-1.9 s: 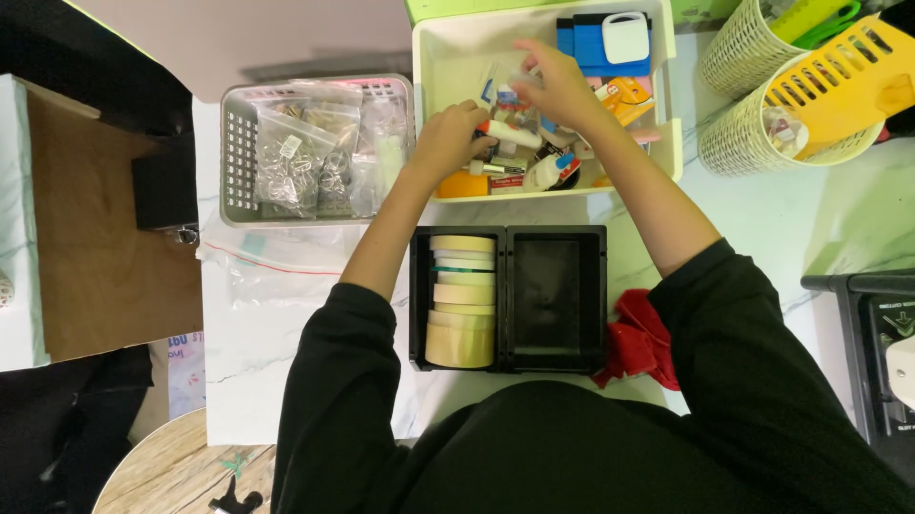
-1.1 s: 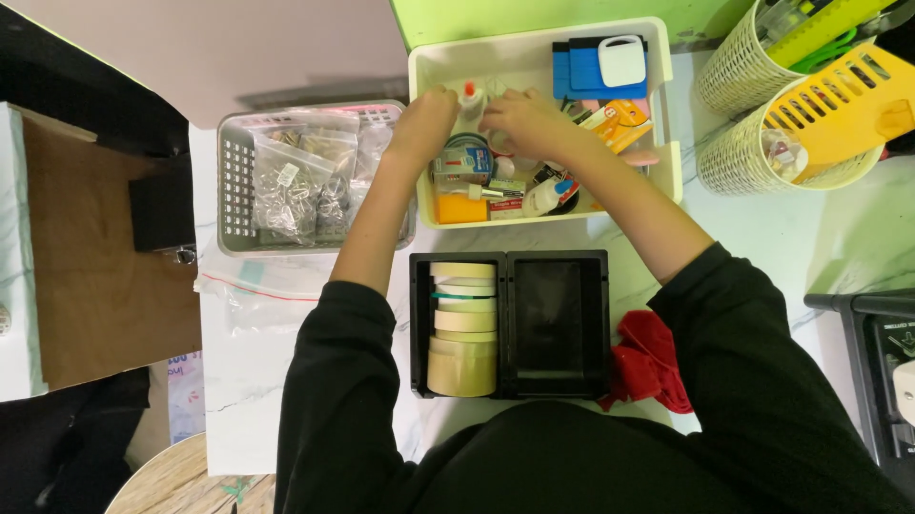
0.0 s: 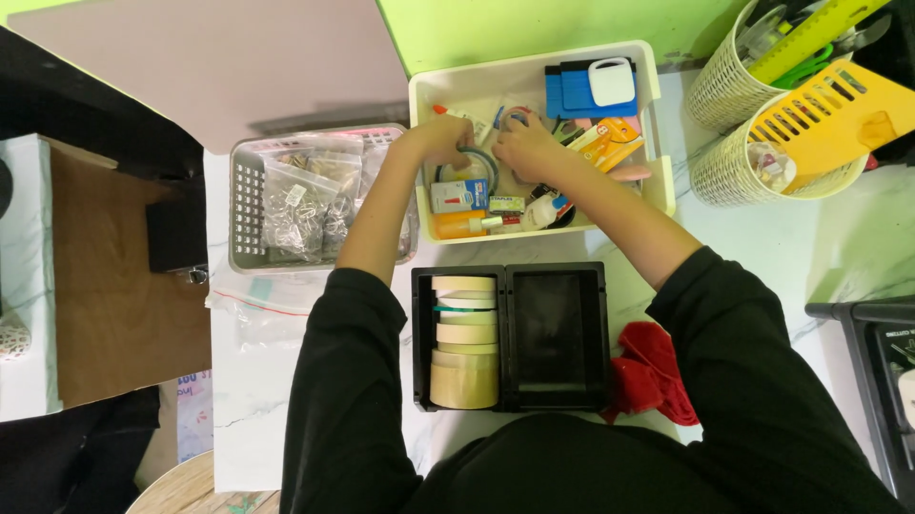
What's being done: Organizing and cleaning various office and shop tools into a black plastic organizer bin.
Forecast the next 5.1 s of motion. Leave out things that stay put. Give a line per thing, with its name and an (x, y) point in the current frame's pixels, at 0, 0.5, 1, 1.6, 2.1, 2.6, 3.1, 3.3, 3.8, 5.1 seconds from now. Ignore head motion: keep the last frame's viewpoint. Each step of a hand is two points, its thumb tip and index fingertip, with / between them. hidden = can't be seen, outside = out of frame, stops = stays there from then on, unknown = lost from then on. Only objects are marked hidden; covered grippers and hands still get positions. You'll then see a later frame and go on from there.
stack of white, green and blue tape rolls: (469, 167) (482, 202) (490, 326) (485, 362) (531, 380) (558, 350) (584, 360) stops
clear tape roll: hidden hidden (532, 190) (532, 190) (532, 190) (532, 190) (532, 190) (531, 185) (534, 187) (561, 331)
white glue bottle with blue tip: (545, 211) (545, 211) (545, 211) (545, 211) (545, 211) (545, 211) (545, 211) (545, 211) (552, 228) (566, 239)
left hand: (463, 169)/(467, 147) (475, 191)/(479, 171) (475, 344)/(466, 302) (471, 346)/(462, 313) (523, 338)/(519, 297) (535, 315)/(544, 280) (523, 226)/(531, 213) (510, 196)/(529, 194) (515, 191)/(528, 196) (555, 353)/(570, 286)
right hand: (518, 169)/(503, 153) (495, 197)/(504, 180) (520, 291)/(516, 259) (512, 301)/(510, 271) (556, 326)/(545, 309) (565, 318)/(563, 291) (554, 315)/(555, 270) (552, 288)/(550, 254) (564, 259)/(561, 233) (570, 348)/(570, 319)

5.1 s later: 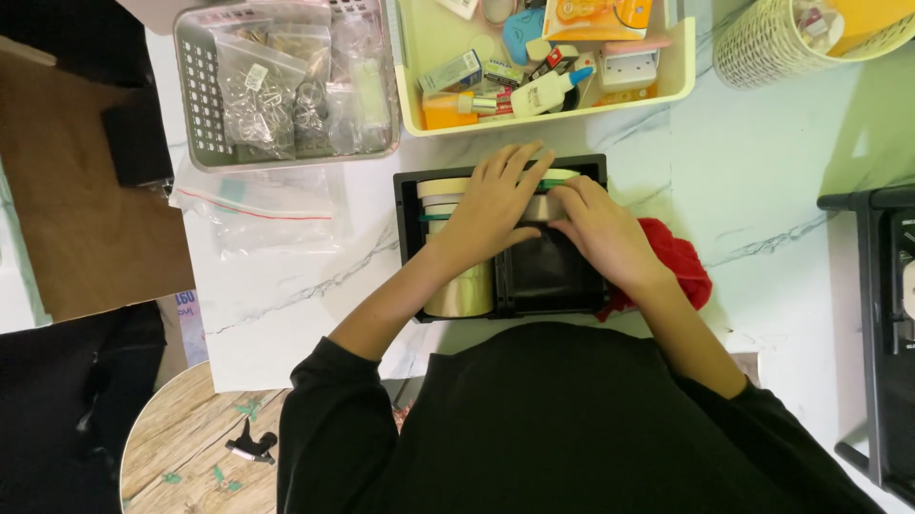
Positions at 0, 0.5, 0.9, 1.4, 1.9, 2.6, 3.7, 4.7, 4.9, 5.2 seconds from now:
left hand: (538, 236)/(551, 156) (536, 228)/(540, 159) (535, 237)/(541, 165) (539, 238)/(540, 166) (539, 235)/(553, 176) (541, 233)/(550, 180) (539, 205)/(549, 187) (522, 202)/(539, 184) (524, 203)/(538, 186) (531, 199)/(538, 184)

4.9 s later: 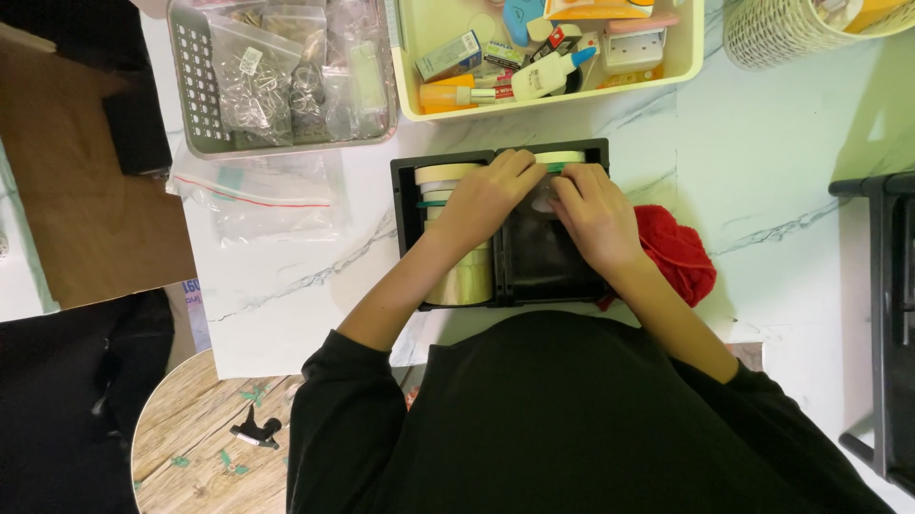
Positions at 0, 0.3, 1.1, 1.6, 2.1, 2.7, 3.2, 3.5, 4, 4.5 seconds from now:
red cloth: (676, 254) (676, 254) (676, 254) (676, 254) (676, 254) (660, 187) (689, 79) (664, 100) (617, 129) (581, 113)
pink and white hole punch: (635, 44) (635, 44) (635, 44) (635, 44) (635, 44) (671, 18) (622, 28) (607, 38) (575, 59) (534, 68)
left hand: (523, 188)/(537, 170) (529, 183)/(537, 168) (469, 118)/(466, 108) (471, 103)/(470, 87) (544, 109)/(547, 100) (663, 57)/(671, 47) (604, 11)/(594, 10) (578, 13)/(593, 24) (568, 24)/(569, 40) (487, 30)/(535, 19)
right hand: (554, 203)/(559, 187) (554, 206)/(559, 181) (501, 120)/(490, 106) (525, 91)/(514, 71) (588, 172)/(578, 146) (685, 150)/(699, 149) (782, 2)/outside (605, 23)/outside (625, 33)/(599, 27) (576, 80)/(573, 42)

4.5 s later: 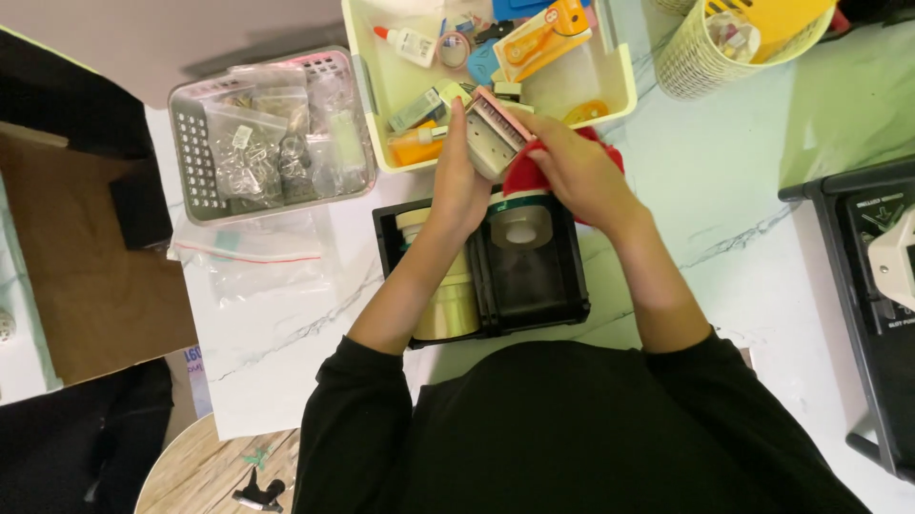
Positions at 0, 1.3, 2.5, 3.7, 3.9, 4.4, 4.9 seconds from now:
red cloth: (543, 164) (567, 169) stops
pink and white hole punch: (495, 134) (489, 240) (492, 197) (731, 285) (772, 329) (902, 411) hidden
left hand: (452, 105)/(493, 91) (469, 195)/(499, 214) (468, 205)/(478, 175) (713, 243)/(729, 244) (758, 289)/(758, 288) (856, 370)/(891, 361) outside
right hand: (529, 143)/(523, 113) (605, 152)/(579, 159) (496, 236)/(494, 222) (754, 312)/(774, 279) (799, 361)/(829, 335) (896, 441)/outside (906, 341)/(892, 340)

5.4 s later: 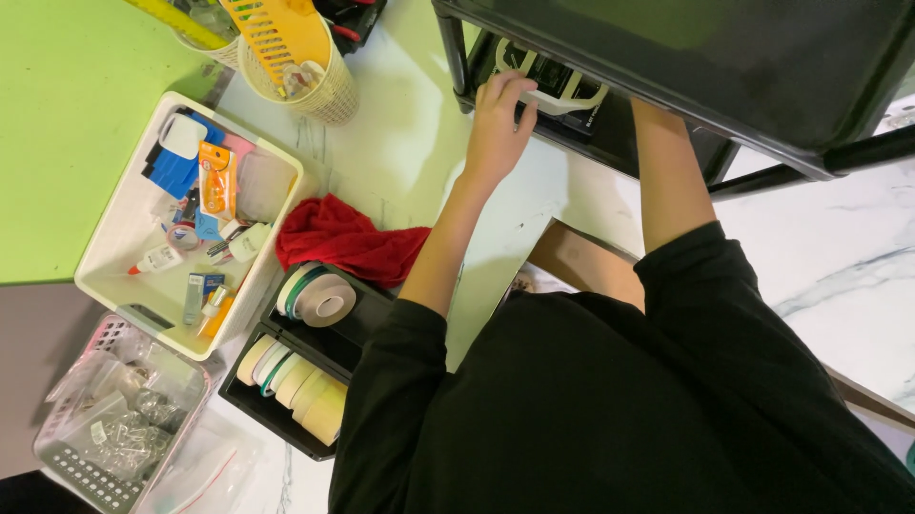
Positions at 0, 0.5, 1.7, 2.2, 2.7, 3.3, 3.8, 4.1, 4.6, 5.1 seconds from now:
red cloth: (345, 241) (345, 241) (345, 241) (347, 229) (301, 178) (211, 221) (203, 209) (223, 211) (247, 159) (302, 197)
pink rectangular frame: (257, 174) (257, 174) (257, 174) (210, 167) (204, 201) (201, 226) (197, 250) (194, 267) (251, 230) (264, 230)
left hand: (532, 105)/(532, 86) (431, 130)/(424, 110) (205, 204)/(225, 190) (192, 188)/(208, 176) (161, 215)/(169, 210) (194, 259)/(166, 247) (173, 266)/(152, 249) (175, 274)/(172, 244) (206, 277)/(210, 262) (220, 253)/(223, 238)
right hand: (571, 54)/(580, 38) (434, 136)/(412, 104) (202, 229)/(173, 226) (271, 247)/(257, 233) (242, 151)/(226, 143) (142, 259)/(125, 251) (152, 274)/(112, 227) (210, 264)/(191, 238) (185, 130)/(171, 108) (247, 258)/(232, 219)

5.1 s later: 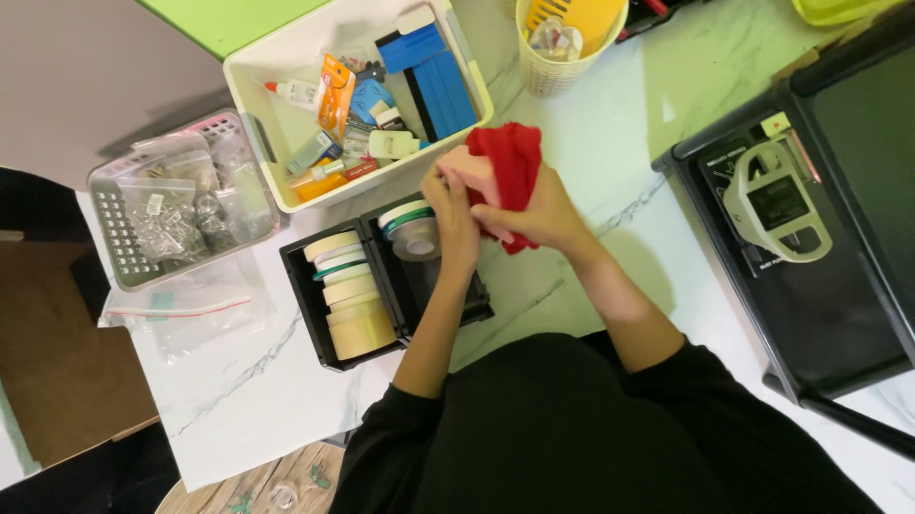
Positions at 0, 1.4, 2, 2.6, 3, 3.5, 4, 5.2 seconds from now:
red cloth: (510, 171) (541, 254) stops
pink rectangular frame: (472, 177) (761, 356) (786, 395) (815, 372) stops
stack of blue squeegees: (430, 79) (430, 79) (430, 79) (430, 79) (430, 79) (409, 106) (422, 108) (393, 114)
left hand: (447, 179)/(445, 160) (767, 400)/(867, 372) (812, 434)/(840, 420) (698, 334)/(719, 305) (485, 270)/(483, 234) (359, 175)/(353, 161) (389, 84)/(376, 64) (349, 100)/(342, 87)
right hand: (479, 214)/(482, 163) (724, 405)/(812, 404) (768, 450)/(811, 441) (666, 344)/(680, 318) (489, 276)/(481, 247) (393, 155)/(397, 128) (397, 157)/(392, 110) (360, 73)/(362, 35)

